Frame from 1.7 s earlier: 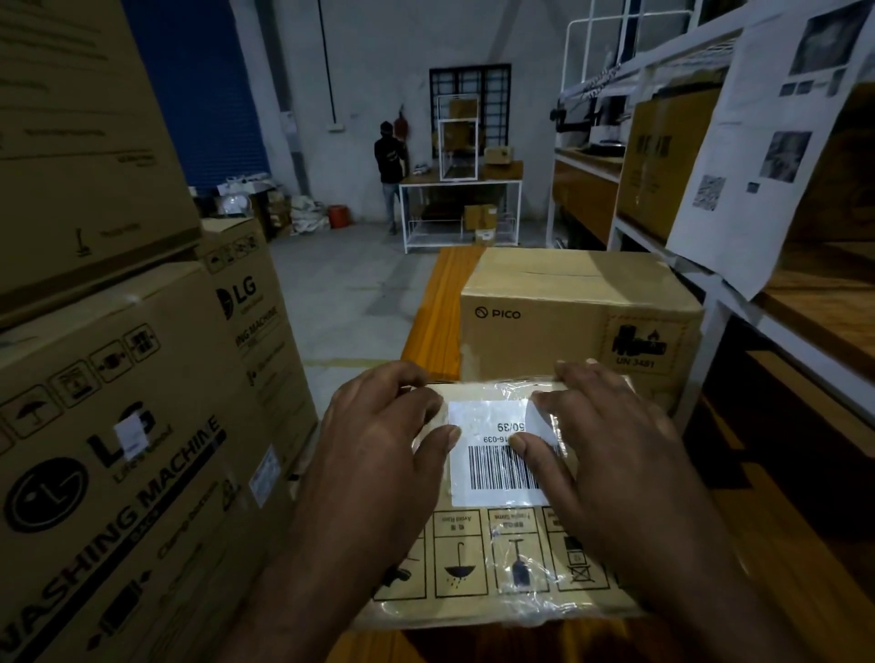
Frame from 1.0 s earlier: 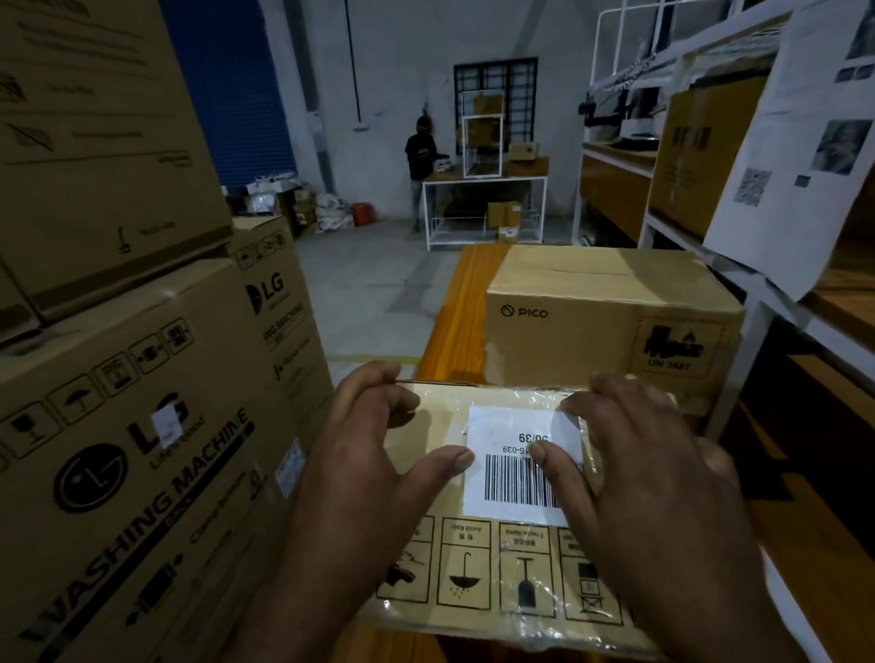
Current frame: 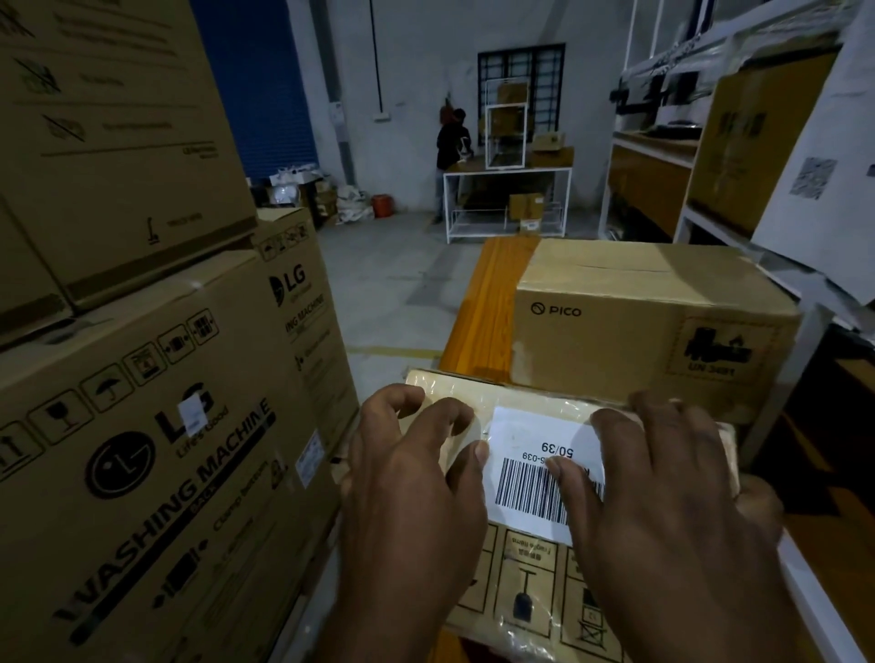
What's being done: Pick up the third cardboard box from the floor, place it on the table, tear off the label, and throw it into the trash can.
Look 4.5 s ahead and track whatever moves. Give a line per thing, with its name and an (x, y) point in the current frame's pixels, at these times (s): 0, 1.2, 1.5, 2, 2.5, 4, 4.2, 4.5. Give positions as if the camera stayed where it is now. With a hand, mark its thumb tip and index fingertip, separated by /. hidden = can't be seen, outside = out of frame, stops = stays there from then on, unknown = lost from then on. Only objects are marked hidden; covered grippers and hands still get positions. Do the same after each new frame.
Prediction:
small taped cardboard box: (536, 526) (539, 505) (536, 513) (535, 519) (524, 544) (504, 549) (486, 552) (483, 550)
white barcode label: (544, 473) (543, 454) (537, 460) (534, 470) (519, 500) (492, 575) (470, 563) (472, 549)
left hand: (487, 445)/(481, 415) (465, 413)/(456, 406) (471, 411)/(473, 421) (479, 405)/(470, 421) (464, 459)/(461, 464) (425, 557)/(412, 519) (436, 524)/(407, 501) (444, 516)/(422, 489)
right hand: (564, 467)/(601, 432) (568, 445)/(598, 430) (567, 444)/(577, 423) (572, 459)/(582, 425) (550, 496)/(561, 453) (505, 536)/(501, 491) (481, 506)/(505, 497) (488, 527)/(511, 528)

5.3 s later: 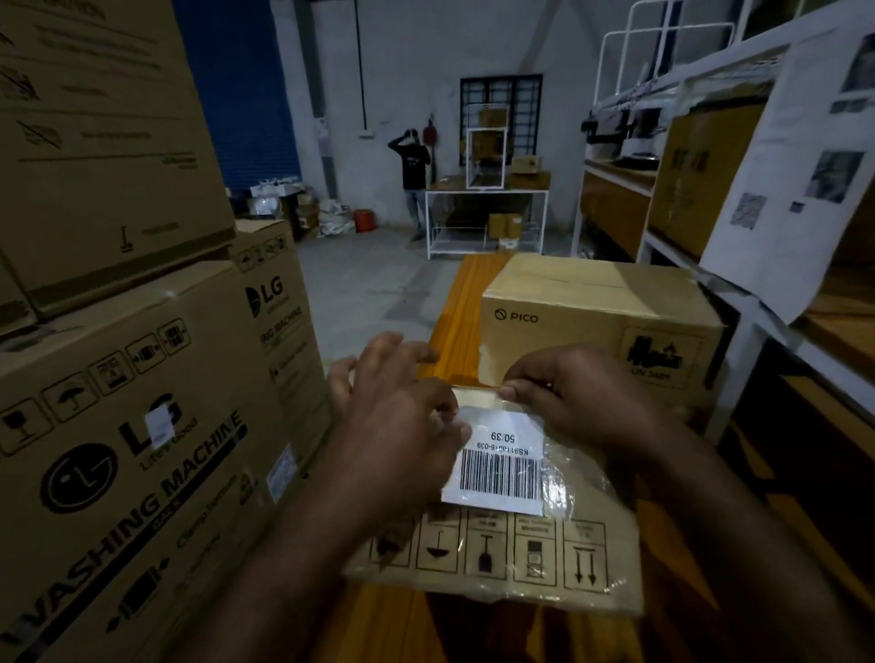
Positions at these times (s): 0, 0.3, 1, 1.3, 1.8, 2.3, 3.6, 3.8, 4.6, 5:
small taped cardboard box: (495, 503) (489, 466) (492, 448) (491, 446) (493, 440) (489, 444) (492, 446) (489, 441) (486, 424) (483, 420)
white barcode label: (496, 461) (493, 417) (495, 404) (494, 401) (501, 389) (497, 395) (465, 283) (463, 283) (425, 261) (431, 260)
left hand: (470, 425)/(460, 422) (471, 384)/(462, 385) (468, 371)/(462, 376) (465, 370)/(460, 370) (503, 370)/(493, 357) (502, 376)/(495, 367) (458, 275)/(448, 302) (458, 275)/(451, 302) (413, 260)/(421, 283) (417, 258)/(425, 278)
right hand: (499, 385)/(499, 397) (501, 361)/(489, 354) (523, 381)/(529, 361) (520, 374)/(524, 375) (531, 364)/(533, 366) (544, 383)/(544, 377) (465, 416)/(488, 337) (469, 358)/(489, 338) (432, 350)/(432, 345) (434, 342)/(433, 350)

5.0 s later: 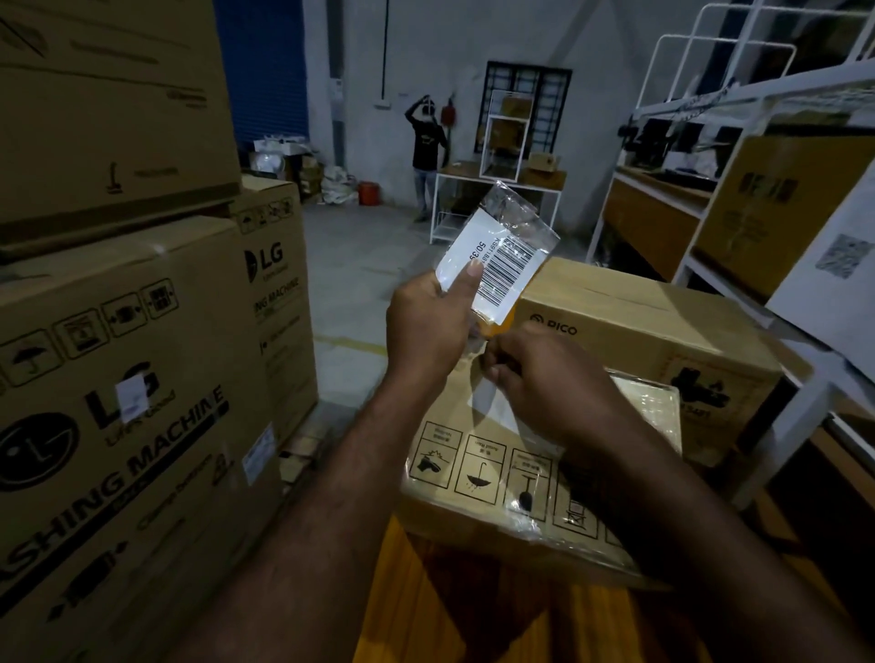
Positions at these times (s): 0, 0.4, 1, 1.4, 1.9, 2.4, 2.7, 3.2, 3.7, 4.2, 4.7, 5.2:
small taped cardboard box: (536, 468) (538, 467) (539, 480) (536, 488) (536, 485) (539, 486) (535, 496) (541, 492) (551, 480) (556, 469) (555, 471) (553, 464)
white barcode label: (492, 264) (493, 267) (493, 276) (500, 286) (495, 291) (507, 303) (501, 306) (514, 298) (520, 299) (527, 299) (527, 302) (534, 294)
left hand: (478, 259)/(479, 284) (476, 261)/(479, 282) (477, 270)/(480, 296) (483, 281)/(487, 298) (474, 288)/(479, 303) (492, 292)/(488, 318) (487, 295)/(481, 323) (502, 290)/(493, 320) (508, 287)/(495, 318) (519, 285)/(507, 308) (513, 286)/(503, 306) (524, 284)/(509, 311)
right hand: (484, 363)/(481, 372) (486, 367)/(483, 363) (486, 373)/(480, 374) (492, 399)/(483, 406) (488, 380)/(481, 382) (514, 478)/(505, 465) (502, 446)/(497, 445) (508, 448)/(502, 443) (520, 416)/(528, 424) (538, 413)/(535, 410) (524, 411)/(531, 423) (606, 420)/(595, 416)

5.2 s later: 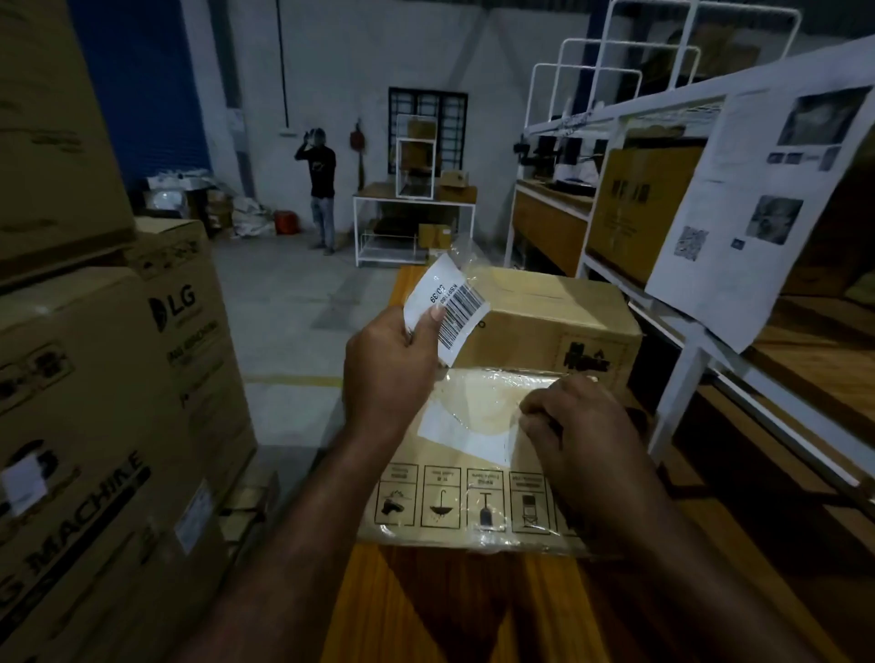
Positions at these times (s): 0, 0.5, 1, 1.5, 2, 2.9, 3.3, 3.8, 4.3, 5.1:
small taped cardboard box: (485, 459) (490, 457) (492, 463) (494, 467) (492, 472) (489, 470) (487, 463) (488, 466) (490, 478) (484, 475)
white barcode label: (446, 308) (499, 311) (500, 315) (501, 317) (492, 309) (487, 312) (486, 308) (490, 312) (493, 318) (433, 317)
left hand: (435, 300)/(427, 326) (487, 303)/(468, 330) (485, 307)/(474, 327) (488, 311)/(473, 342) (478, 305)/(469, 332) (470, 307)/(461, 330) (473, 303)/(461, 322) (472, 305)/(462, 325) (475, 311)/(464, 338) (417, 319)/(421, 323)
right hand: (524, 411)/(515, 409) (511, 437)/(508, 422) (508, 429)/(514, 406) (516, 418)/(516, 411) (520, 418)/(517, 423) (509, 426)/(509, 417) (509, 416)/(510, 411) (513, 429)/(513, 437) (516, 436)/(515, 449) (524, 433)/(519, 427)

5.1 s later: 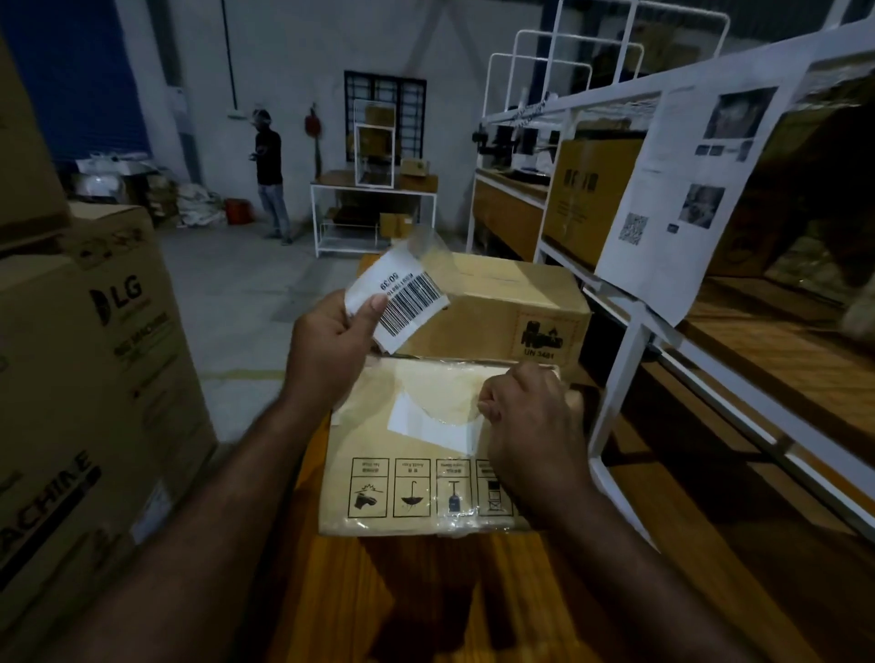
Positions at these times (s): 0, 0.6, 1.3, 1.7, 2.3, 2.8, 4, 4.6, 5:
small taped cardboard box: (448, 446) (457, 430) (455, 422) (458, 427) (454, 440) (458, 440) (473, 413) (475, 406) (479, 402)
white barcode label: (396, 298) (399, 275) (440, 280) (441, 282) (442, 290) (442, 289) (394, 276) (399, 271) (419, 267)
left hand: (381, 300)/(384, 304) (386, 276)/(384, 283) (430, 271)/(427, 290) (429, 273)/(426, 292) (426, 280)/(422, 299) (430, 279)/(416, 305) (375, 279)/(383, 288) (380, 271)/(384, 284) (402, 263)/(408, 283)
right hand: (485, 405)/(480, 399) (498, 420)/(505, 438) (487, 384)/(482, 381) (480, 391)/(482, 382) (492, 418)/(502, 415) (470, 406)/(475, 412) (487, 396)/(487, 394) (490, 384)/(490, 378) (484, 382)/(486, 380)

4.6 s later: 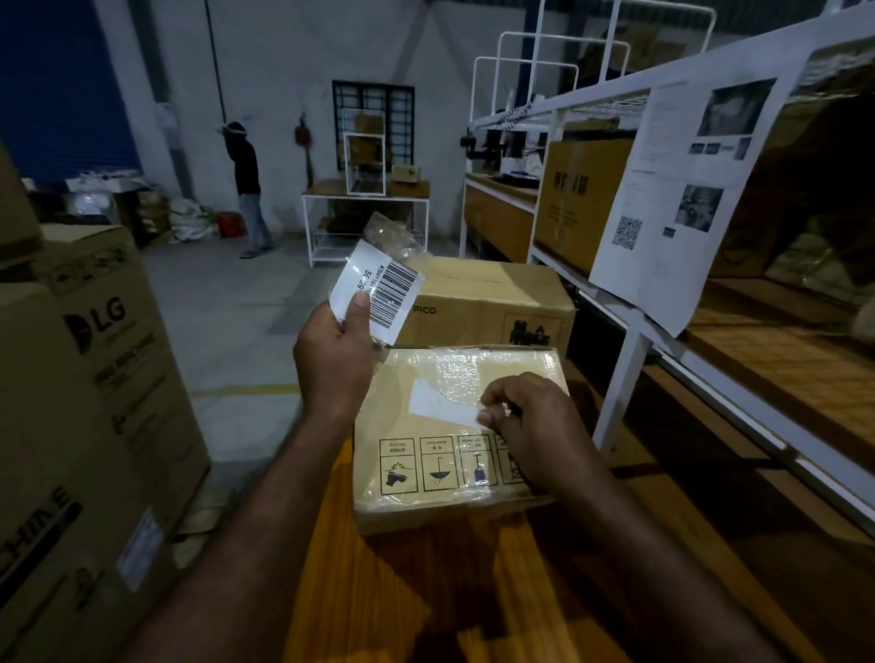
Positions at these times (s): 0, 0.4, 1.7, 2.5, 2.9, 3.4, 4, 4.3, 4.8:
white barcode label: (377, 291) (398, 286) (401, 297) stops
left hand: (356, 292)/(362, 306) (379, 283)/(387, 304) (379, 291)/(383, 309) (386, 291)/(388, 307) (383, 289)/(387, 304) stops
right hand: (480, 409)/(479, 404) (474, 408)/(476, 406) (483, 418)/(479, 417) (454, 415)/(471, 393) (455, 389)/(474, 389) (458, 379)/(468, 383) (446, 387)/(460, 391) (449, 390)/(453, 386) (450, 393)/(457, 390)

